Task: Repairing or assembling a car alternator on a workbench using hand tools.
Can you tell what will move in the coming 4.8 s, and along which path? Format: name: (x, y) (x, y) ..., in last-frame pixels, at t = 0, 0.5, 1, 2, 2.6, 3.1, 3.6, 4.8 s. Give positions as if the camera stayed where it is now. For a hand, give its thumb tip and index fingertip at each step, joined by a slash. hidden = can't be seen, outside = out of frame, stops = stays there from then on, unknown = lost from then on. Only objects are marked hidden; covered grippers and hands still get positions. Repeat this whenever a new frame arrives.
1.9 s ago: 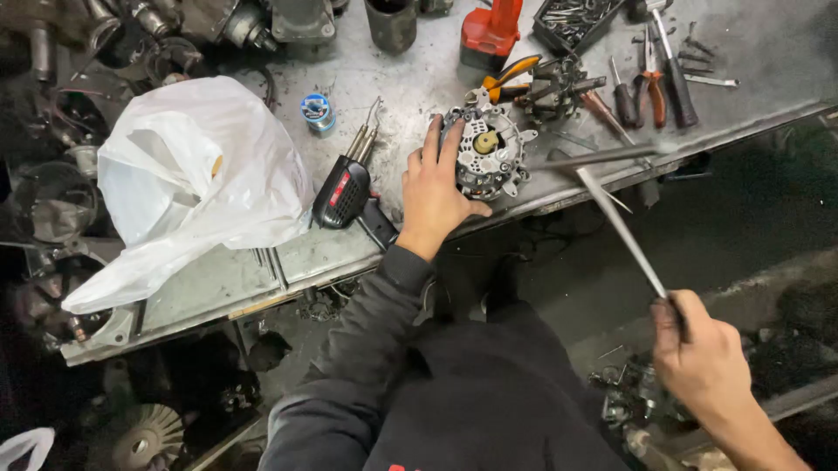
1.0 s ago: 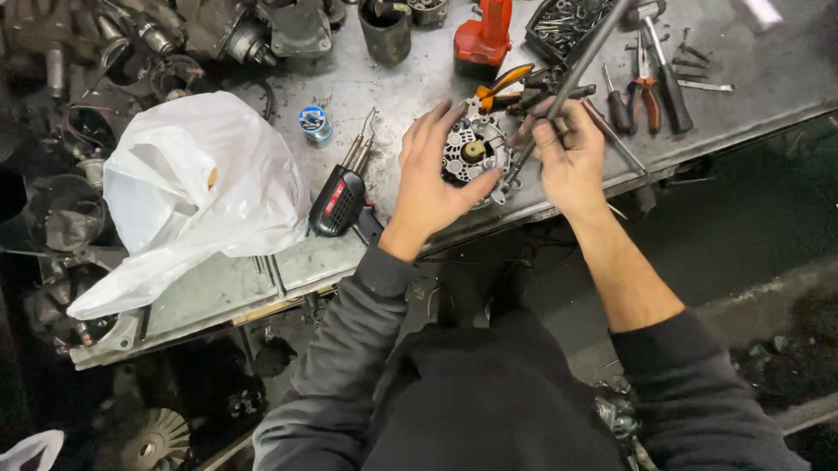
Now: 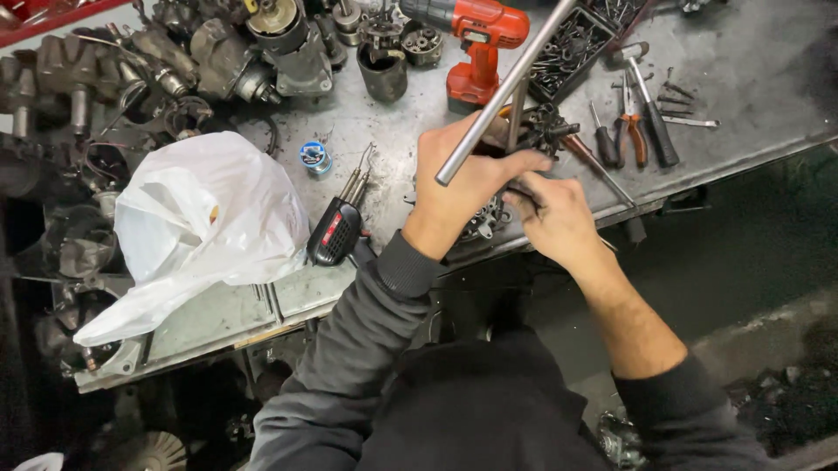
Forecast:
metal T-handle socket wrench: (516, 79) (579, 139) (536, 126) (488, 179) (574, 115) (533, 102) (594, 104) (586, 52)
silver car alternator: (469, 209) (453, 184) (454, 192) (448, 203) (459, 204) (455, 203) (461, 198) (454, 200)
left hand: (543, 157)/(512, 127) (546, 205)/(529, 184) (504, 235)/(496, 216) (471, 256)/(500, 188) (453, 250)/(469, 170) (450, 251)/(462, 181) (472, 241)/(463, 171) (476, 239)/(451, 175)
right hand: (508, 197)/(503, 182) (618, 140)/(527, 50) (563, 123)/(607, 93) (545, 179)/(472, 169) (571, 165)/(645, 125) (545, 95)/(538, 157) (609, 158)/(557, 141) (567, 76)/(563, 5)

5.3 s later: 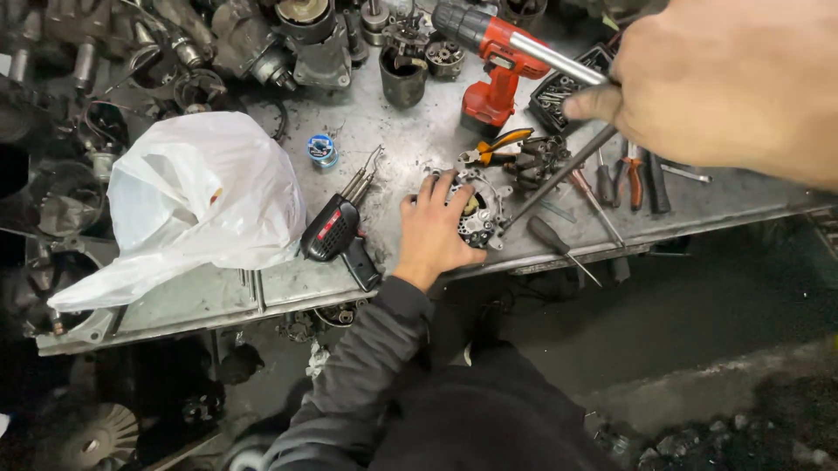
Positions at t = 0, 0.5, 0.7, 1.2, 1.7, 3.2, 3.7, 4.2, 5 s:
metal T-handle socket wrench: (615, 94) (597, 124) (619, 117) (633, 103) (695, 113) (601, 71) (645, 51) (650, 172) (627, 209)
silver car alternator: (466, 209) (473, 214) (472, 215) (471, 205) (472, 206) (477, 218) (483, 216) stops
left hand: (476, 258)/(471, 191) (461, 263)/(485, 197) (470, 257)/(486, 191) (479, 252)/(480, 187) (476, 256)/(477, 187) (466, 274)/(482, 195) (485, 270)/(484, 190) (462, 263)/(497, 191) (445, 254)/(511, 184)
right hand: (574, 109)/(650, 100) (666, 117)/(577, 137) (569, 131)/(596, 130) (663, 97)/(607, 41) (686, 63)/(696, 69) (543, 97)/(619, 77) (618, 60)/(665, 33) (606, 208)/(653, 149) (572, 285)/(612, 189)

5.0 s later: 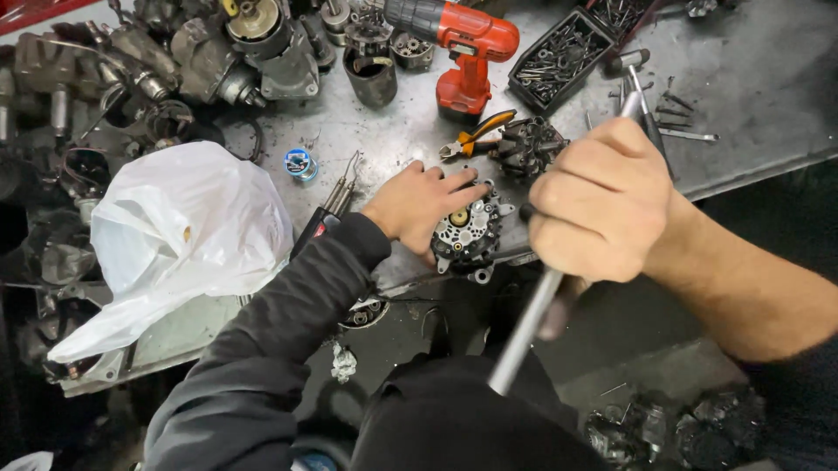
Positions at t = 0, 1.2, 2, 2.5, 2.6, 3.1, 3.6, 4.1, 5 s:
metal T-handle socket wrench: (570, 242) (553, 245) (552, 160) (533, 219) (536, 223) (535, 165) (546, 172) (526, 205) (517, 122)
silver car alternator: (462, 225) (447, 226) (444, 219) (447, 223) (445, 223) (449, 220) (443, 217) (444, 209) (451, 217)
left hand: (426, 267)/(484, 186) (430, 274)/(450, 185) (428, 269)/(450, 179) (421, 269)/(459, 182) (419, 268)/(459, 184) (427, 265)/(453, 176) (435, 270)/(415, 178) (454, 262)/(411, 180) (488, 234)/(447, 161)
right hand: (517, 333)/(555, 218) (563, 175)/(487, 148) (575, 203)/(511, 154) (573, 202)/(500, 189) (565, 208)/(517, 191) (517, 193)/(593, 155) (479, 178)/(562, 149) (458, 206)/(542, 181) (484, 129)/(530, 96)

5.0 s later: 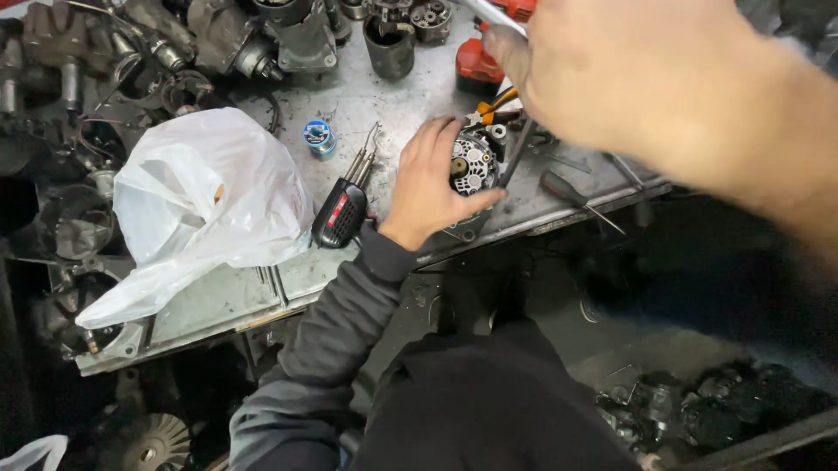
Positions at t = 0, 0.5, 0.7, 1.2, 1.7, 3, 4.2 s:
metal T-handle socket wrench: (537, 65) (570, 82) (569, 107) (579, 89) (541, 148) (594, 81) (597, 112)
silver car alternator: (463, 177) (446, 181) (446, 181) (457, 181) (461, 187) (456, 187) (455, 183)
left hand: (499, 194)/(461, 120) (524, 181)/(524, 155) (519, 192)/(527, 173) (466, 247)/(511, 159) (435, 245)/(479, 148) (438, 236)/(461, 154) (438, 236)/(460, 150)
right hand: (507, 70)/(549, 41) (600, 70)/(535, 101) (554, 152)/(534, 119) (592, 97)/(569, 64) (533, 152)/(496, 102) (546, 78)/(580, 30) (622, 113)/(605, 96)

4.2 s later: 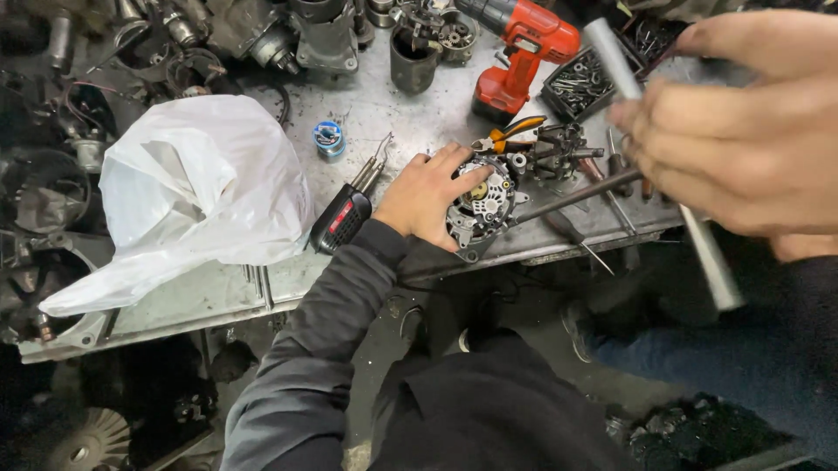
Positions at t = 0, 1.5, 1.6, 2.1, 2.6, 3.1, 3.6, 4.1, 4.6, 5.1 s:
metal T-handle socket wrench: (657, 160) (688, 59) (693, 54) (617, 131) (608, 115) (592, 144) (634, 187) (631, 198) (626, 138) (632, 159)
silver car alternator: (479, 200) (480, 198) (479, 194) (485, 183) (478, 179) (471, 187) stops
left hand: (454, 250)/(490, 169) (453, 243)/(491, 166) (457, 246)/(486, 164) (485, 240)/(488, 160) (539, 219)/(523, 195) (514, 233)/(499, 213) (517, 232)/(509, 213) (511, 231)/(509, 219) (516, 224)/(510, 214) (520, 227)/(519, 208)
right hand: (682, 164)/(668, 146) (659, 99)/(670, 78) (662, 103)/(667, 71) (615, 148)/(618, 111) (614, 142)/(590, 74) (588, 167)/(632, 123) (651, 184)/(641, 127) (661, 160)/(594, 121) (618, 128)/(647, 75) (608, 195)/(669, 152)

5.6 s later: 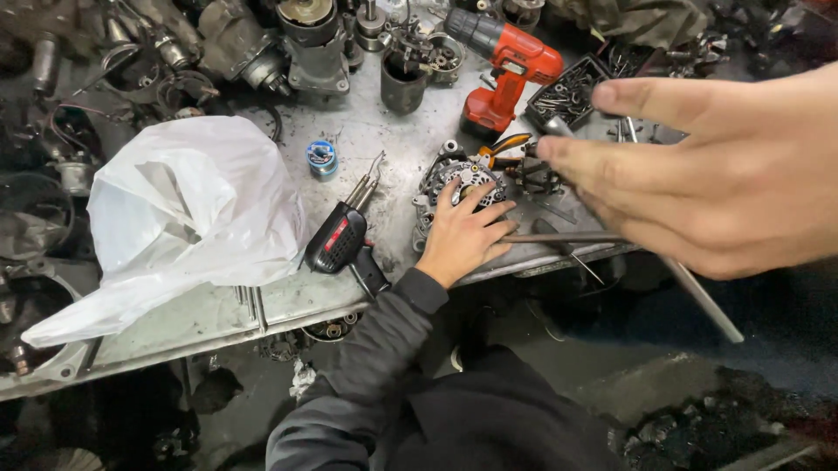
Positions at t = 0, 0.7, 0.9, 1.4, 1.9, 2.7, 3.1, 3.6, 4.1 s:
metal T-handle socket wrench: (644, 235) (609, 159) (554, 180) (597, 150) (571, 158) (623, 165) (561, 113) (588, 162) (555, 134)
silver car alternator: (461, 200) (467, 201) (504, 203) (468, 202) (458, 210) (453, 212) (466, 211) (454, 197) (462, 203)
left hand: (509, 247)/(512, 225) (510, 245)/(498, 219) (562, 253)/(531, 180) (636, 169)/(587, 172) (561, 120)/(492, 78) (578, 104)/(560, 185) (524, 94)/(420, 51) (650, 201)/(585, 191) (545, 109)/(494, 62)
right hand: (652, 210)/(605, 165) (606, 163)/(572, 184) (588, 169)/(527, 183) (456, 192)/(470, 148) (460, 171)/(460, 152) stops

